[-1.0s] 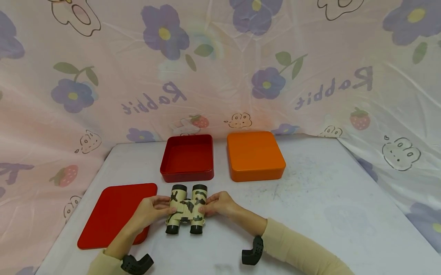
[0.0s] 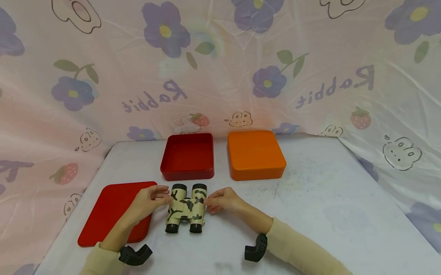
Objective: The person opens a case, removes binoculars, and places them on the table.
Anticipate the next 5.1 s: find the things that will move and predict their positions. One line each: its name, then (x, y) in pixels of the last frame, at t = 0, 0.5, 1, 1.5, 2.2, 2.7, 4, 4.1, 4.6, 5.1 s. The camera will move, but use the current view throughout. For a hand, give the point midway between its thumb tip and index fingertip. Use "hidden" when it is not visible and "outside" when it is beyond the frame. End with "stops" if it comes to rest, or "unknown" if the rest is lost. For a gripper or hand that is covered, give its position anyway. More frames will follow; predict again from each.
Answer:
left hand: (172, 195) (186, 181) (213, 167) (233, 157) (238, 148) (233, 151) (234, 156) stops
right hand: (207, 204) (218, 188) (234, 173) (259, 156) (284, 150) (292, 153) (284, 151) stops

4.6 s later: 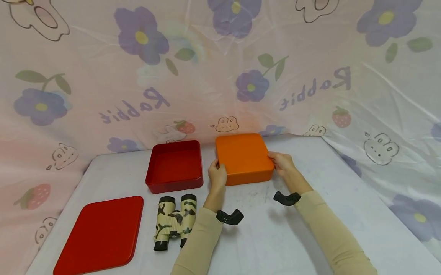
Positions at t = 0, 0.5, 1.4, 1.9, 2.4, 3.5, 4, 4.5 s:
orange lid: (244, 154) (244, 154) (243, 152) (245, 151) (249, 148) (259, 152) (265, 155) (272, 157)
left hand: (221, 162) (221, 162) (221, 160) (222, 159) (225, 155) (235, 158) (239, 160) (245, 161)
right hand: (270, 153) (271, 153) (271, 152) (273, 150) (277, 148) (288, 151) (294, 152) (301, 152)

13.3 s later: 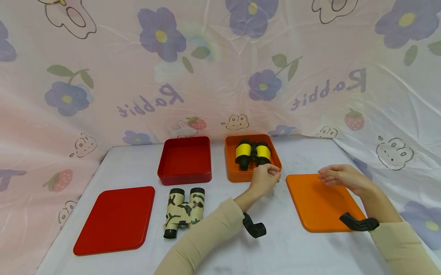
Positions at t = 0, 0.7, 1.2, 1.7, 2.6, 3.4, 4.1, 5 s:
left hand: (283, 173) (271, 160) (262, 154) (254, 149) (244, 149) stops
right hand: (323, 173) (309, 163) (296, 155) (287, 152) (273, 151) (270, 152) stops

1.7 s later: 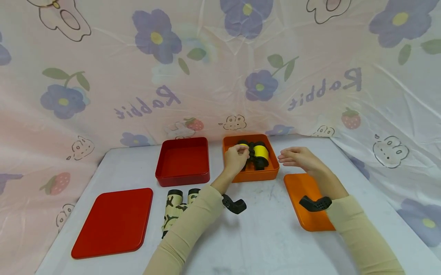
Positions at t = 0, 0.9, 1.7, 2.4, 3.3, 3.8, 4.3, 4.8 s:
left hand: (251, 150) (242, 150) stops
right hand: (284, 152) (271, 151) (267, 151) (266, 152) (265, 150) stops

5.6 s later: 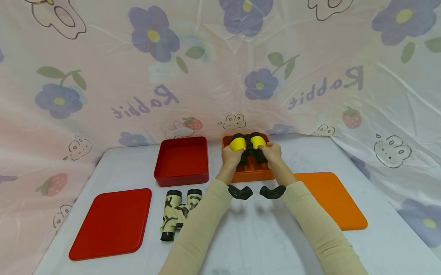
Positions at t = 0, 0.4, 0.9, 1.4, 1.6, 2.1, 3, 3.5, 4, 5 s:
yellow and black binoculars: (248, 147) (249, 145) (249, 145) (249, 145) (249, 145) (249, 145) (250, 145) (252, 148) (253, 151) (255, 159)
left hand: (241, 148) (240, 145) (234, 143) (235, 145) (235, 144) (235, 144) (236, 144) (237, 146) (238, 149) (239, 158)
right hand: (267, 144) (267, 143) (266, 142) (266, 142) (266, 142) (267, 143) (271, 141) (272, 144) (273, 146) (276, 154)

